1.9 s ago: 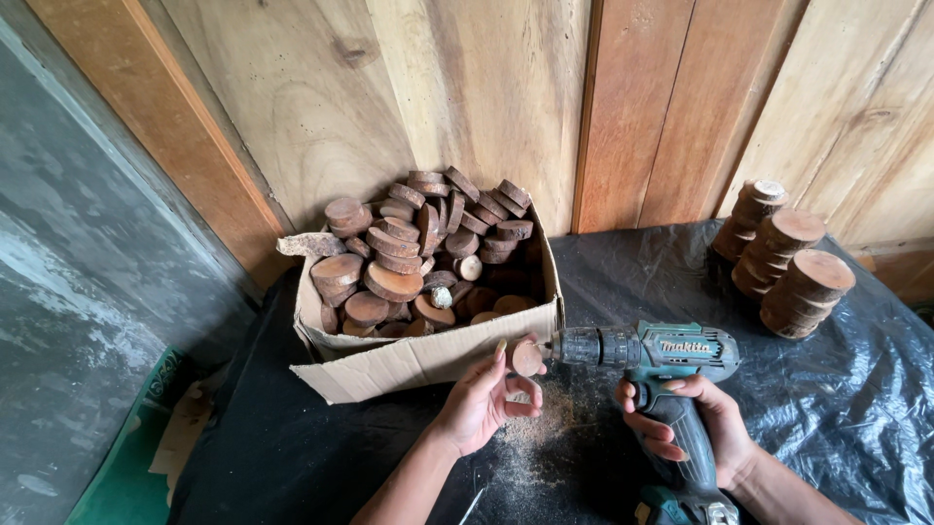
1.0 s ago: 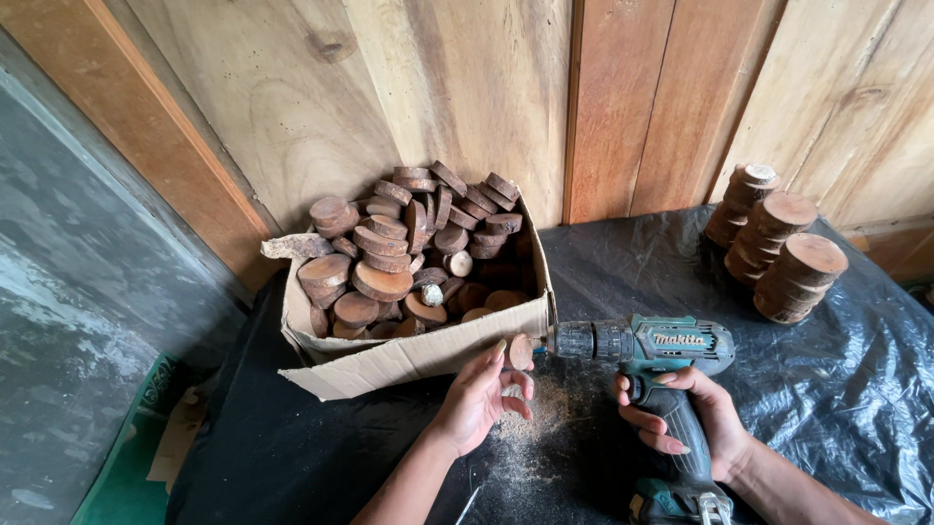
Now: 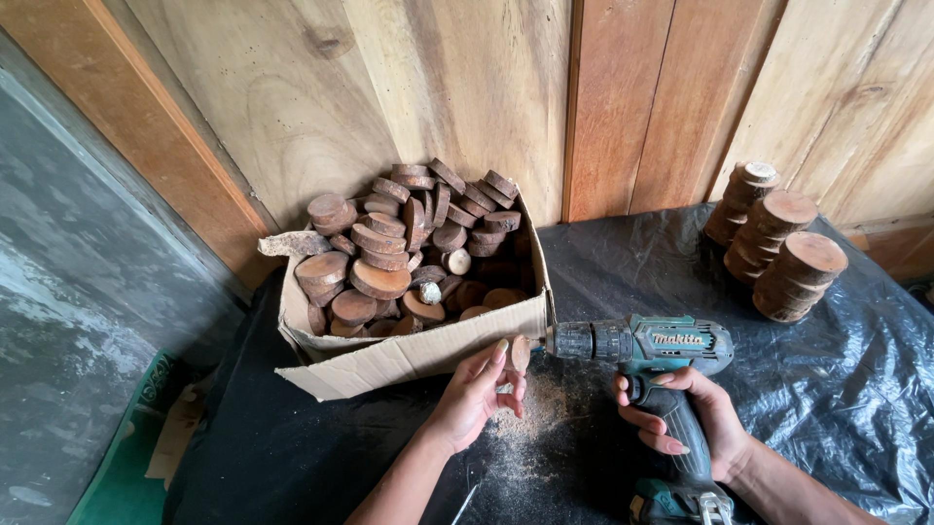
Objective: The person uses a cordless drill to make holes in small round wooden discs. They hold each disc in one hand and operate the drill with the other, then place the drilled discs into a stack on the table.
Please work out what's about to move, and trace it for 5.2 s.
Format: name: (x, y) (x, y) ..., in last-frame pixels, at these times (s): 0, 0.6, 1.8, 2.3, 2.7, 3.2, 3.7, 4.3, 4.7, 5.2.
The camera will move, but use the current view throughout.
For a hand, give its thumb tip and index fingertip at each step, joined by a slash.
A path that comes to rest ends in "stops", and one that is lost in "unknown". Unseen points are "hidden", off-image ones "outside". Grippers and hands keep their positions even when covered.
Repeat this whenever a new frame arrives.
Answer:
left hand: (503, 354)/(526, 360) (501, 351)/(513, 379) (505, 356)/(526, 367) (513, 370)/(529, 350) (491, 352)/(521, 370) (501, 356)/(523, 364) (500, 356)/(524, 360) stops

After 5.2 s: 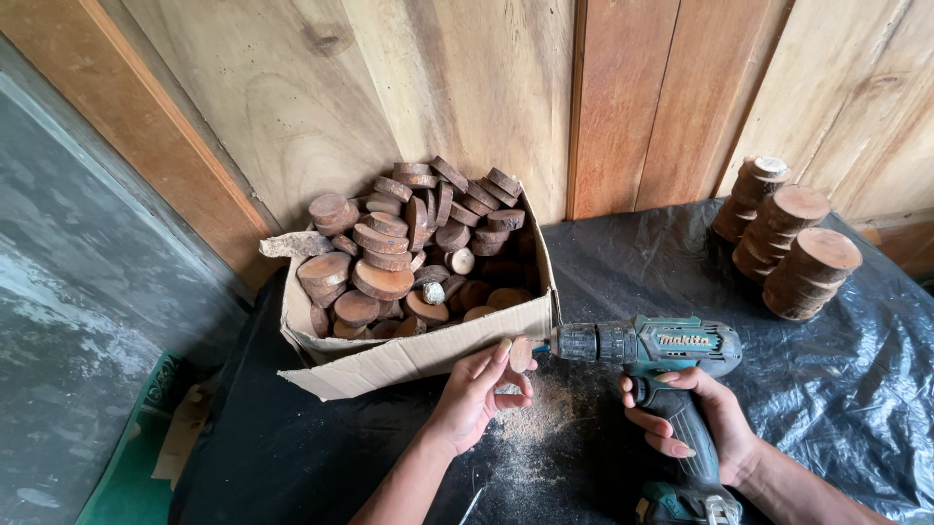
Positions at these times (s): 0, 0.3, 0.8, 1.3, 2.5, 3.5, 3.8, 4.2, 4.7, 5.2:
left hand: (505, 352)/(531, 355) (507, 353)/(530, 352) (511, 358)/(533, 358) (505, 354)/(532, 358) (515, 367)/(530, 349) (520, 377)/(527, 347) stops
right hand: (662, 380)/(630, 397) (662, 379)/(630, 397) (662, 380)/(629, 397) (661, 380)/(630, 397) (659, 390)/(631, 399) (652, 387)/(638, 400) (653, 377)/(637, 399) (645, 391)/(642, 407) stops

